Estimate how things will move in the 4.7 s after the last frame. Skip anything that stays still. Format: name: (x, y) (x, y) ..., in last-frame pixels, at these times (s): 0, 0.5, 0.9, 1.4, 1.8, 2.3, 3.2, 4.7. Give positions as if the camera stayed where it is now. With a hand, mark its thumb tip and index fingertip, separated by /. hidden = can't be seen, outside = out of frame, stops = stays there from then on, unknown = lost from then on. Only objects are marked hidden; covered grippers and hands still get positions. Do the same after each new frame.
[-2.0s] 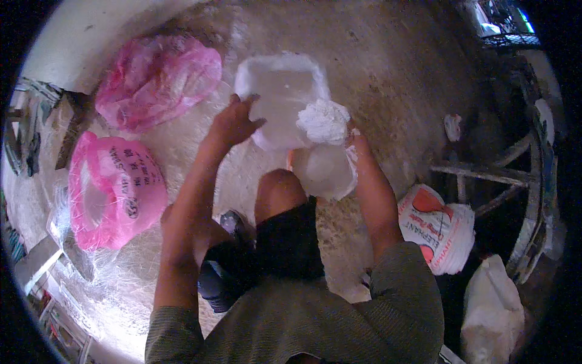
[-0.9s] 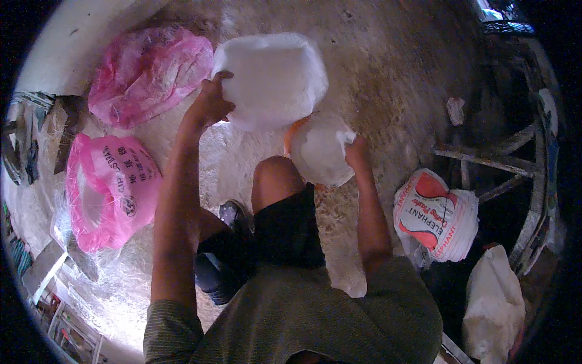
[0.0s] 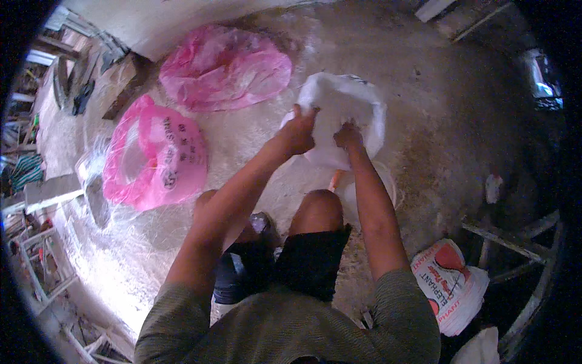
left hand: (306, 141)/(315, 108) (308, 144)/(313, 111) (305, 138)/(313, 107) (303, 141)/(312, 108) (305, 141)/(313, 107) (315, 146)/(321, 110) (316, 225)/(309, 196) unknown
right hand: (331, 136)/(339, 131) (345, 134)/(339, 134) (384, 179)/(377, 173) (376, 197)/(376, 192) (377, 158)/(381, 148) (323, 141)/(323, 136) (377, 209)/(378, 208) (436, 275)/(429, 273)

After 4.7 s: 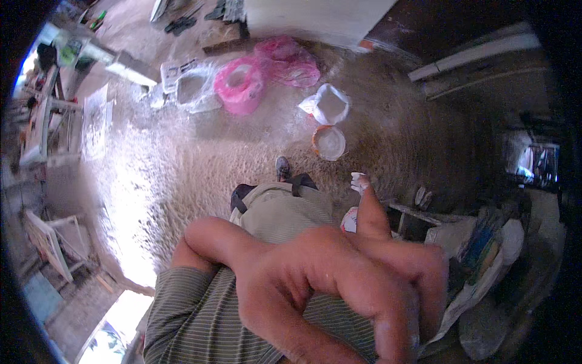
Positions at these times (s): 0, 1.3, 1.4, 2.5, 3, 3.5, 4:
left hand: outside (143, 229)/(145, 227) (151, 236)/(153, 234) (90, 234)/(91, 233) (88, 230)/(91, 229) (64, 205)/(65, 205) (59, 204)/(60, 204)
right hand: (356, 172)/(353, 173) (178, 102)/(180, 97) (166, 103)/(168, 98) (113, 138)/(115, 136) (86, 155)/(87, 153) (66, 149)/(67, 150) (66, 159)/(67, 156)

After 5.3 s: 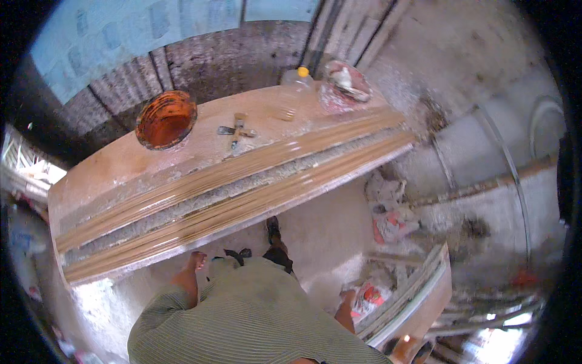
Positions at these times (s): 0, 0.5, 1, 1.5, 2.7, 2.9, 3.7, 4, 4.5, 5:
small metal putty scraper: (236, 132) (236, 132) (242, 125) hidden outside outside hidden hidden hidden hidden
left hand: (207, 253)/(207, 255) (214, 264)/(215, 264) (275, 302)/(275, 301) (237, 325)/(239, 324) outside outside stops
right hand: (339, 279)/(341, 278) (277, 126)/(273, 121) (252, 128)/(251, 124) (234, 133)/(235, 129) (105, 356)/(103, 355) outside outside outside outside outside

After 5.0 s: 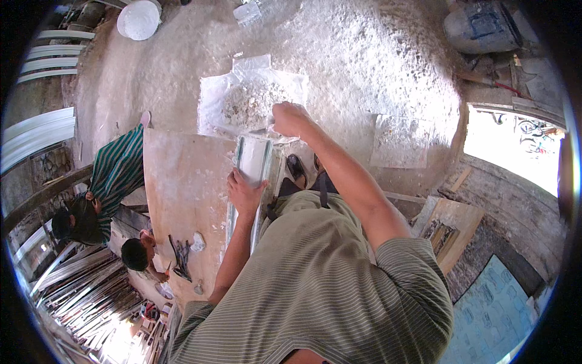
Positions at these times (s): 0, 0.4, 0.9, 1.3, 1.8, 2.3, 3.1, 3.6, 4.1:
small metal putty scraper: (268, 130) (266, 135) (280, 136) (341, 136) (395, 216) (420, 195) (397, 225) (314, 246) (287, 284)
left hand: (265, 183)/(234, 169) (264, 183)/(234, 169) (264, 182)/(233, 168) (259, 180)/(230, 165) (261, 138)/(242, 124) (347, 152)/(334, 130) (421, 161)/(425, 143) (393, 198)/(401, 190) (373, 217)/(366, 212)
right hand: (276, 124)/(279, 120) (276, 134)/(276, 129) (287, 131)/(287, 128) (341, 143)/(342, 141) (395, 215)/(393, 218) (422, 193)/(422, 195) (391, 224)/(389, 224) (308, 236)/(306, 237) (286, 281)/(283, 279)

